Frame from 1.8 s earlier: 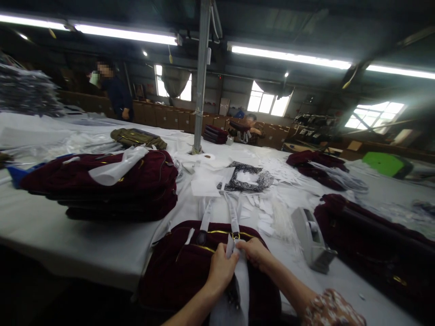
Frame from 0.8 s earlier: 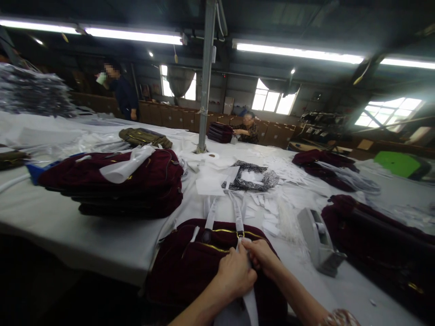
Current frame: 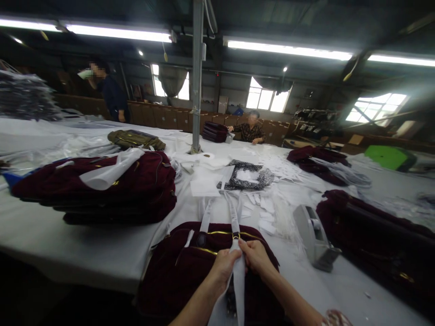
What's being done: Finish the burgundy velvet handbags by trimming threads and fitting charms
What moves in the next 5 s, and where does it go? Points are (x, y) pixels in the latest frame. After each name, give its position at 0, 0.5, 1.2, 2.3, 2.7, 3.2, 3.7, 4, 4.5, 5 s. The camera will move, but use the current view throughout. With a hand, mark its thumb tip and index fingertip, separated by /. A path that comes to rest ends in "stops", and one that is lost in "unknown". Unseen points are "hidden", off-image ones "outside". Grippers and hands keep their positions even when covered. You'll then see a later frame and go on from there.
white protective wrapping sheet: (235, 283) (240, 269) (239, 266) (237, 278) (237, 279) (233, 276) (234, 274) (236, 278) (232, 287) (222, 296)
left hand: (241, 253)/(245, 258) (245, 252)/(246, 259) (245, 252)/(245, 257) (243, 252)/(244, 255) (244, 251)/(245, 256) (238, 246)/(243, 254) (238, 244)/(243, 250) (238, 246)/(243, 250) (240, 251)/(244, 253) (225, 292)/(224, 276)
right hand: (240, 238)/(244, 256) (337, 231)/(333, 236) (338, 247)/(337, 253) (246, 243)/(249, 253) (240, 245)/(248, 257) (240, 243)/(243, 255) (242, 245)/(242, 253) (250, 257)/(249, 268) (230, 266)/(233, 279) (220, 278)/(219, 286)

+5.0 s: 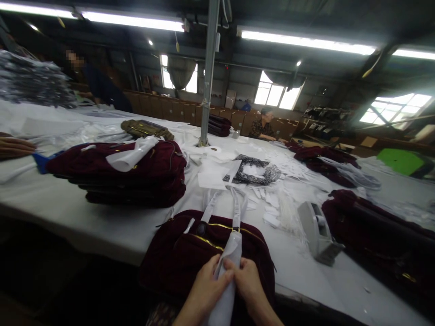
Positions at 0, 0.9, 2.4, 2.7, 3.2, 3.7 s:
white protective wrapping sheet: (228, 274) (227, 277) (221, 275) (221, 278) stops
left hand: (231, 271)/(230, 258) (217, 297)/(229, 277) (215, 287)/(213, 275) (216, 301)/(216, 292) (215, 312)/(221, 296) (204, 263)/(195, 251)
right hand: (226, 260)/(224, 267) (226, 258)/(229, 271) (226, 252)/(225, 266) (223, 254)/(225, 268) (226, 255)/(225, 255) (228, 253)/(227, 260)

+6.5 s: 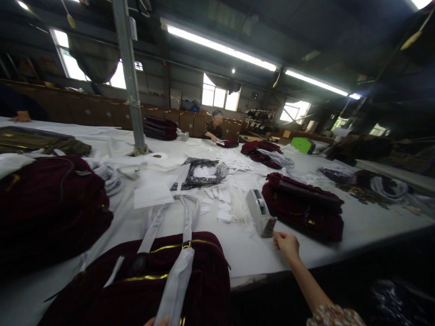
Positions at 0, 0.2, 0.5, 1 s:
right hand: (274, 232)/(274, 237) (266, 245)/(267, 250) (197, 310)/(197, 323) (174, 321)/outside

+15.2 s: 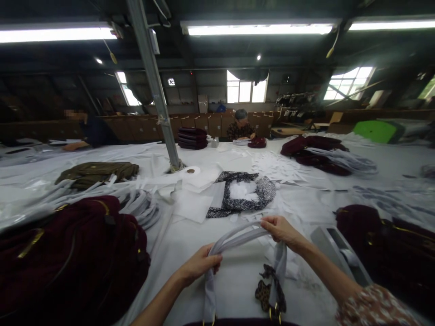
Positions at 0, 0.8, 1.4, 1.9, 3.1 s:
burgundy velvet handbag: (241, 323) (240, 292) (232, 244) (232, 246) (230, 276)
small white wrapping strip: hidden hidden hidden (255, 215) (243, 250)
left hand: (223, 260)/(222, 261) (246, 210)/(239, 226) (228, 200)/(224, 219) (229, 210)/(226, 224) (240, 228)/(237, 231)
right hand: (261, 224)/(261, 230) (260, 222)/(257, 218) (250, 217)/(249, 217) (264, 222)/(260, 219) (252, 264)/(250, 266)

